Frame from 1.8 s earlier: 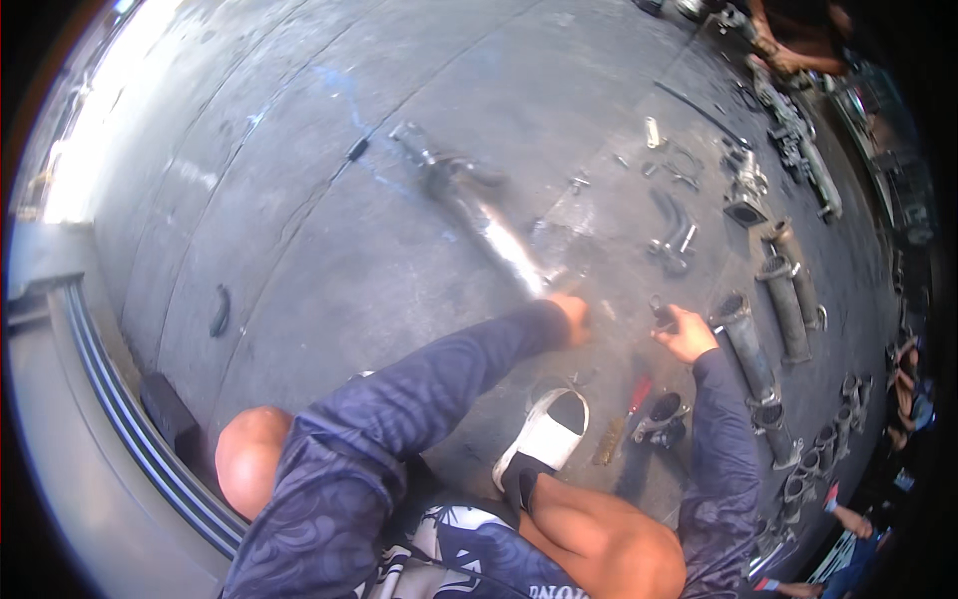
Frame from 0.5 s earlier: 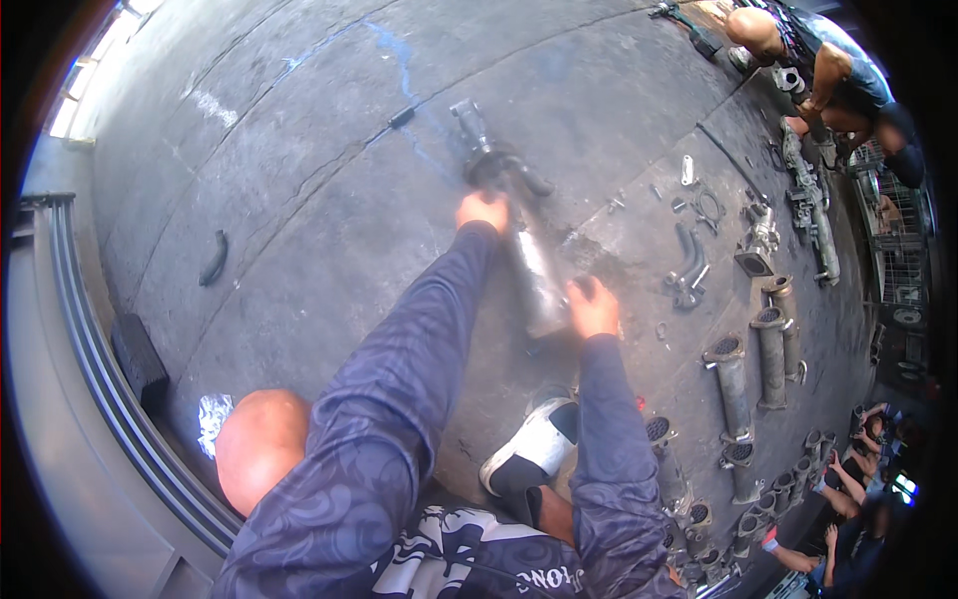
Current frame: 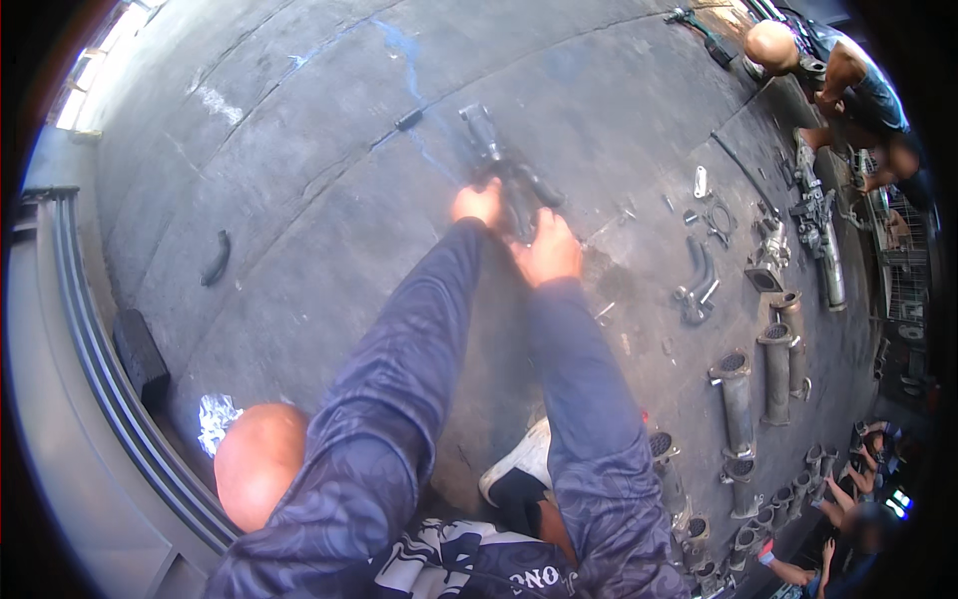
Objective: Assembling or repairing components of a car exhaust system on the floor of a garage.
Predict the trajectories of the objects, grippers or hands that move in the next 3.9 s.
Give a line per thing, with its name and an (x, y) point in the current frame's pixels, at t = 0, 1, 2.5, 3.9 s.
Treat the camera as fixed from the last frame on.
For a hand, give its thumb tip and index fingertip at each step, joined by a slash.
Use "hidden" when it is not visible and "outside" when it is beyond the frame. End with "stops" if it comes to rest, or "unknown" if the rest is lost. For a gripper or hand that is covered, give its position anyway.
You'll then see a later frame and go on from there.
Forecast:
left hand: (485, 179)/(475, 191) (498, 182)/(480, 190) (484, 177)/(486, 184) (502, 217)/(504, 220)
right hand: (513, 239)/(536, 221) (506, 236)/(531, 221) (500, 233)/(526, 212) (527, 204)/(525, 221)

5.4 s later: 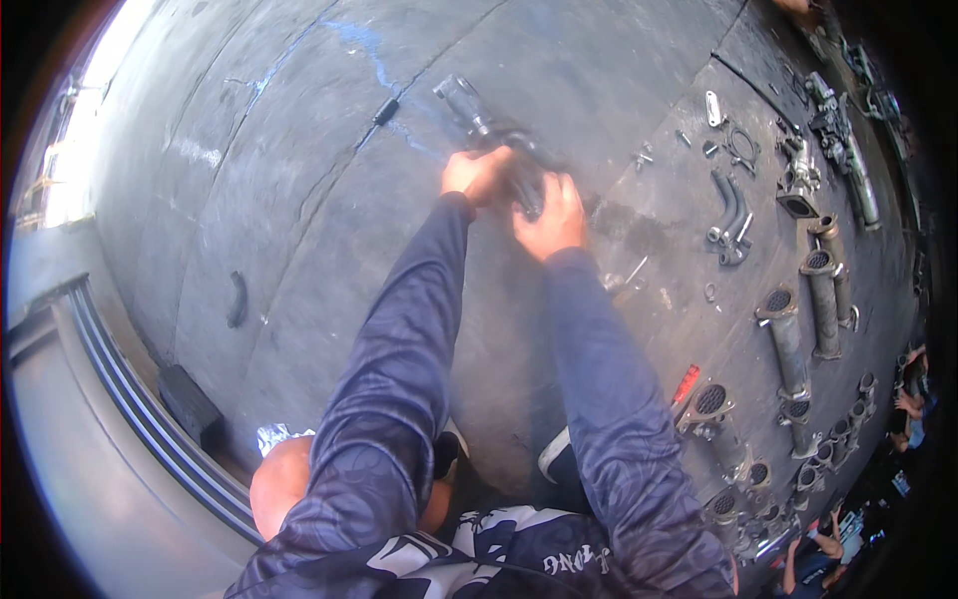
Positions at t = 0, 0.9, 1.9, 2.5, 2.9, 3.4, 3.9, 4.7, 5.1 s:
shiny metal exhaust cooler pipe assembly with hoses: (524, 187) (512, 185) (506, 181) (510, 176) (527, 204) (537, 210) (520, 200) (530, 204) (529, 200)
small dark pipe fitting: hidden hidden hidden hidden hidden (540, 217) (505, 295) (538, 286) hidden
left hand: (508, 153)/(502, 161) (502, 153)/(505, 159) (501, 150)/(499, 166) (511, 144)/(491, 166) (497, 144)/(494, 161) (498, 133)/(481, 164) (483, 134)/(472, 155) (507, 160)/(485, 148) (507, 158)/(483, 149)
right hand: (522, 205)/(542, 181) (503, 204)/(519, 161) (507, 187)/(514, 160) (511, 190)/(519, 163) (499, 188)/(508, 161) (528, 226)/(555, 195) (495, 295)/(515, 272) (537, 286)/(545, 272) (537, 279)/(548, 266)

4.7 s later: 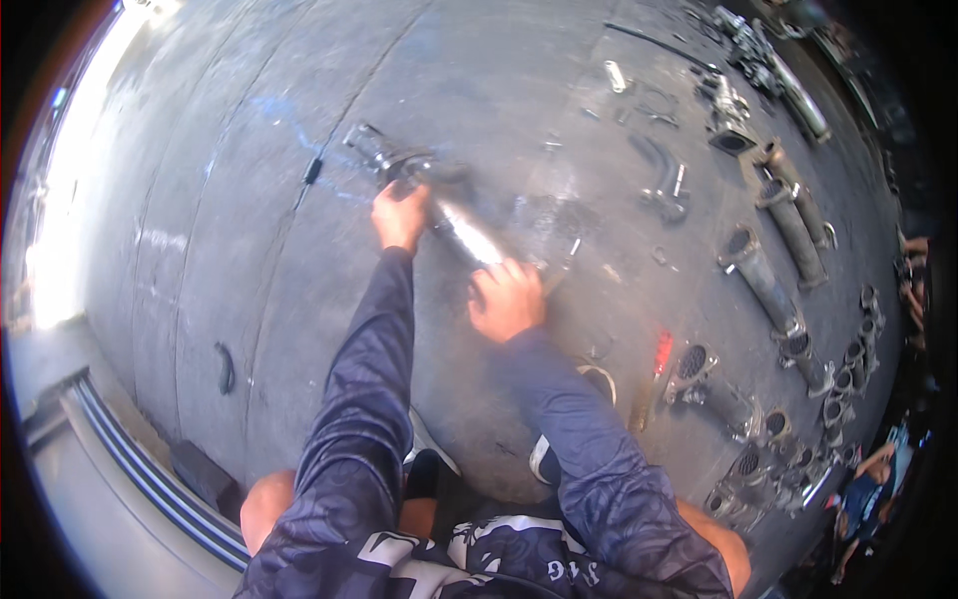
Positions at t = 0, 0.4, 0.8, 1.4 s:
shiny metal exhaust cooler pipe assembly with hoses: (452, 220) (449, 217) (427, 182) (439, 190)
left hand: (423, 185)/(404, 181) (421, 184)/(401, 182) (389, 116)/(384, 112) (413, 125)/(396, 131)
right hand: (475, 295)/(479, 279) (472, 288)/(480, 274) (427, 206)/(450, 187) (425, 201)/(450, 208)

